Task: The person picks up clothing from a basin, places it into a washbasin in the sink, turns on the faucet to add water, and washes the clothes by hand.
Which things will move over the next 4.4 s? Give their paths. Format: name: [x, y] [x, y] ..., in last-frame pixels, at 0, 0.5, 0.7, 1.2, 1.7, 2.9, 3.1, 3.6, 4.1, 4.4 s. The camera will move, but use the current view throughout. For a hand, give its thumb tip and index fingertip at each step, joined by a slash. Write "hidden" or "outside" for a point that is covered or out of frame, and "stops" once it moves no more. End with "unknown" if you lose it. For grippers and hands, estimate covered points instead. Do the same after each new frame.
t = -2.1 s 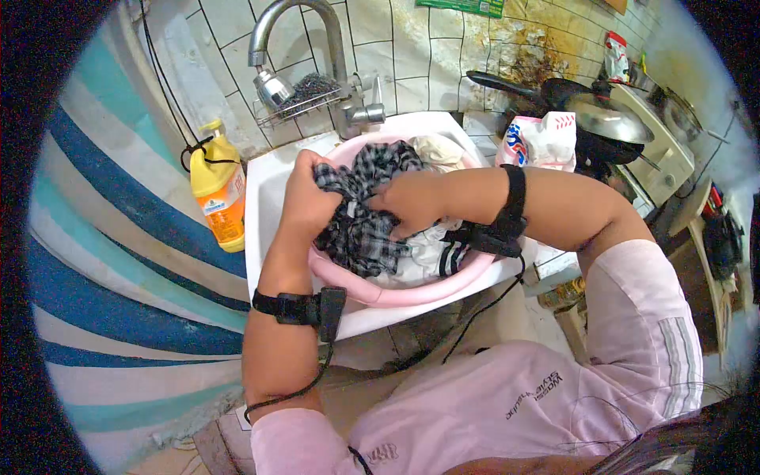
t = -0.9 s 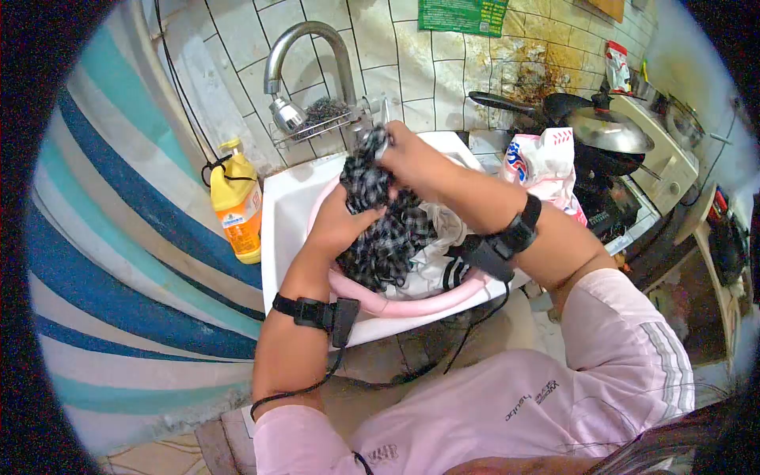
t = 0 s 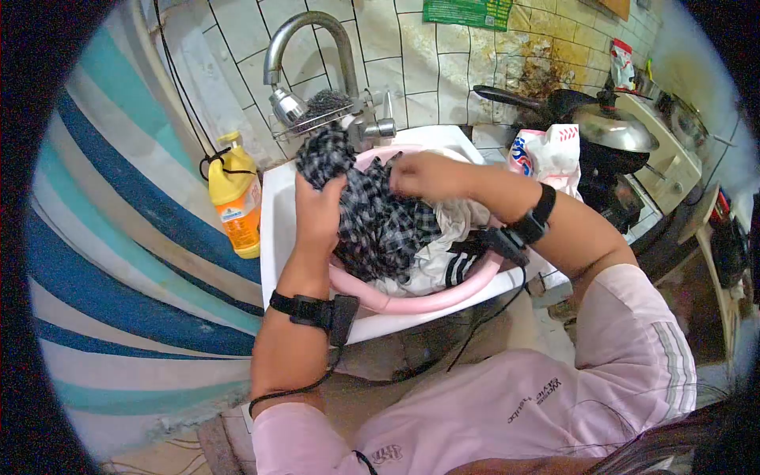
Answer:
black and grey plaid garment: [375, 214] [385, 188] [396, 193] [377, 231] [371, 240] [378, 238] [381, 239] [385, 243] [389, 230] [389, 231]
left hand: [343, 175]/[329, 155] [342, 191]/[335, 172] [346, 196]/[337, 184] [339, 195]/[344, 191] [345, 191]/[346, 182] [384, 273]/[374, 273] [381, 270]/[372, 273] [372, 234]/[368, 234] [407, 216]/[365, 158] [392, 213]/[390, 189]
right hand: [390, 186]/[389, 163] [439, 109]/[438, 92] [434, 99]/[432, 81] [395, 219]/[383, 202] [396, 219]/[388, 222] [395, 212]/[395, 211] [397, 215]/[393, 217] [397, 209]/[382, 200] [375, 189]/[378, 165] [375, 185]/[384, 169]

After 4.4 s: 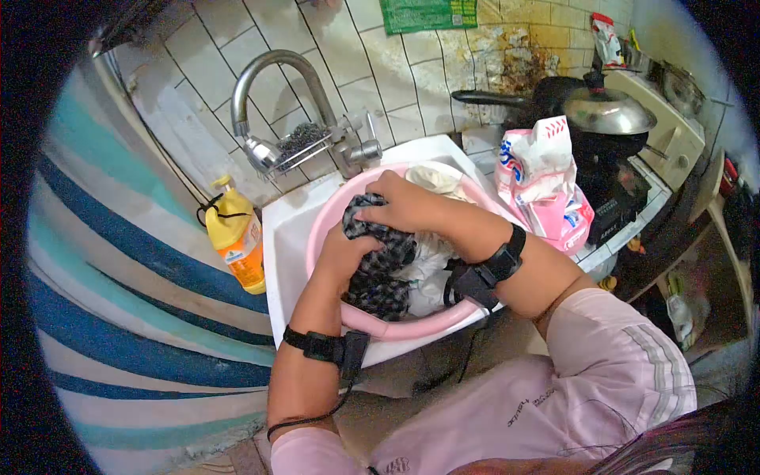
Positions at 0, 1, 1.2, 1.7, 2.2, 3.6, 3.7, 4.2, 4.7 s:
black and grey plaid garment: [380, 259] [384, 260] [389, 258] [386, 255] [378, 237] [383, 266] [387, 264] [388, 258] [379, 251]
left hand: [380, 242]/[377, 217] [364, 201]/[368, 194] [379, 204]/[375, 200] [374, 207]/[371, 201] [364, 252]/[370, 208] [354, 194]/[373, 188] [360, 195]/[376, 190] [356, 196]/[374, 192] [333, 188]/[355, 188]
right hand: [359, 217]/[369, 197] [365, 198]/[366, 192] [373, 192]/[377, 191] [374, 190]/[378, 188] [382, 198]/[384, 193] [359, 210]/[363, 199] [363, 198]/[368, 191] [365, 191]/[374, 191] [362, 196]/[369, 183]

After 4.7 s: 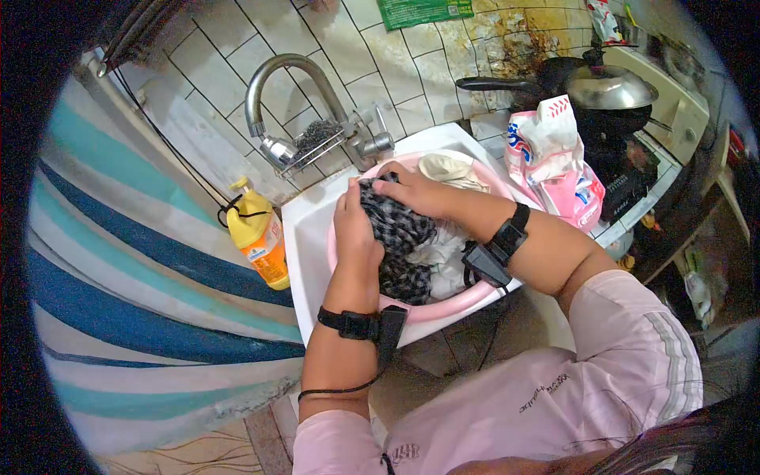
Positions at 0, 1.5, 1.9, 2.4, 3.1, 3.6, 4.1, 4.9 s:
black and grey plaid garment: [398, 237] [398, 253] [397, 242] [402, 255] [407, 257] [405, 263] [391, 224] [402, 228]
left hand: [349, 179]/[370, 178] [371, 195]/[363, 187] [387, 203]/[376, 178] [412, 214]/[403, 192] [414, 220]/[404, 199] [412, 212]/[406, 192] [377, 188]/[371, 176] [390, 189]/[379, 172]
right hand: [377, 186]/[384, 173] [407, 236]/[410, 228] [386, 189]/[393, 181] [375, 189]/[387, 173] [380, 184]/[386, 176] [375, 192]/[388, 188] [389, 153]/[378, 180] [393, 159]/[397, 150]

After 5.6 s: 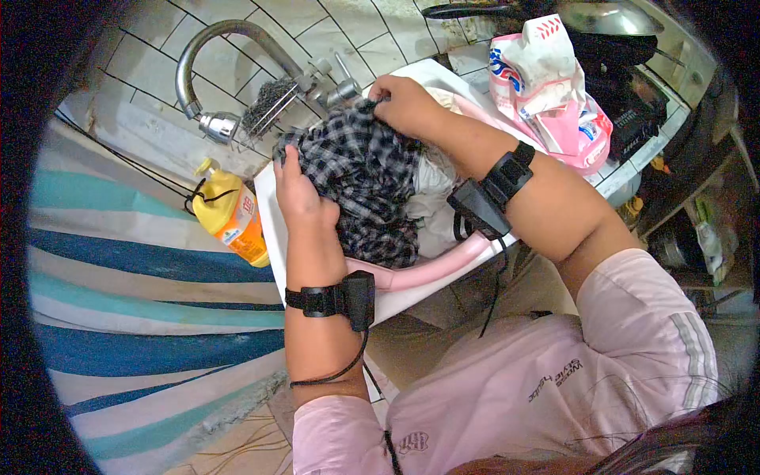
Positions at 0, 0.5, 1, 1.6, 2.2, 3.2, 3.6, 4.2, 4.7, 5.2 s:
black and grey plaid garment: [362, 178] [365, 185] [384, 215] [384, 204] [385, 206] [386, 196] [370, 180] [381, 198] [384, 212] [385, 221]
left hand: [288, 141]/[297, 135] [291, 136]/[306, 130] [332, 129]/[355, 122] [323, 133]/[351, 128] [333, 127]/[361, 126] [330, 125]/[366, 122] [313, 135]/[333, 121] [334, 140]/[342, 136] [332, 139]/[358, 134] [327, 143]/[350, 140]
right hand: [369, 101]/[372, 96] [356, 129]/[348, 109] [321, 146]/[326, 125] [344, 136]/[346, 128] [331, 128]/[342, 120] [345, 118]/[352, 112] [349, 103]/[365, 83] [352, 143]/[347, 126] [335, 149]/[340, 140] [333, 151]/[345, 152]

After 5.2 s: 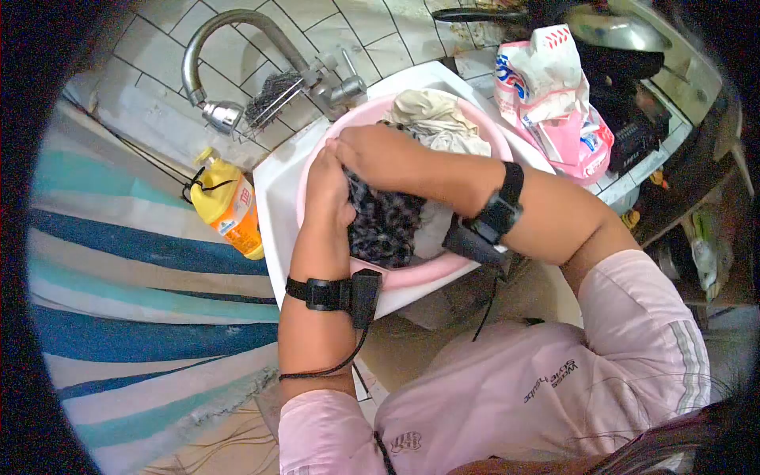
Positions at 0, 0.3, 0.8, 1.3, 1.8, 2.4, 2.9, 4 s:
black and grey plaid garment: [382, 220] [385, 215] [385, 216] [375, 188] [380, 206] [375, 203] [376, 195] [385, 205]
left hand: [330, 138]/[352, 137] [334, 137]/[353, 136] [330, 134]/[355, 134] [351, 163]/[341, 135] [363, 195]/[363, 198] [348, 168]/[338, 149] [332, 132]/[340, 129] [336, 126]/[360, 124]
right hand: [335, 147]/[347, 149] [342, 140]/[356, 146] [328, 143]/[340, 143] [353, 102]/[370, 101] [357, 122]/[360, 119] [351, 146]/[355, 133] [348, 136]/[340, 111] [345, 120]/[355, 126]

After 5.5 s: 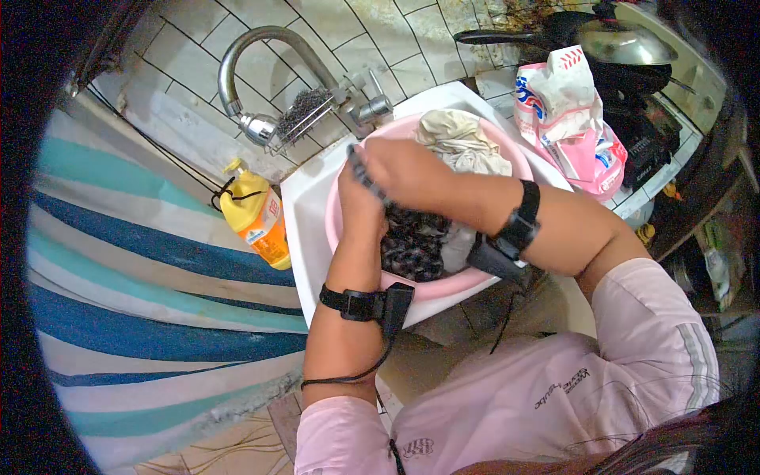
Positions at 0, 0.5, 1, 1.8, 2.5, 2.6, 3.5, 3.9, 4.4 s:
black and grey plaid garment: [412, 235] [413, 228] [414, 239] [408, 208] [390, 199] [392, 196] [408, 209] [407, 226] [408, 235]
left hand: [361, 146]/[382, 150] [367, 149]/[381, 147] [363, 148]/[380, 148] [400, 167]/[385, 155] [358, 179]/[340, 146] [370, 175]/[349, 143] [380, 147]/[387, 140] [368, 153]/[366, 139] [359, 151]/[377, 147]
right hand: [372, 154]/[383, 155] [371, 145]/[377, 149] [364, 164]/[374, 159] [384, 122]/[384, 129] [407, 150]/[401, 135] [396, 146]/[387, 131] [371, 135]/[375, 127] [364, 163]/[367, 152] [362, 166]/[372, 165]

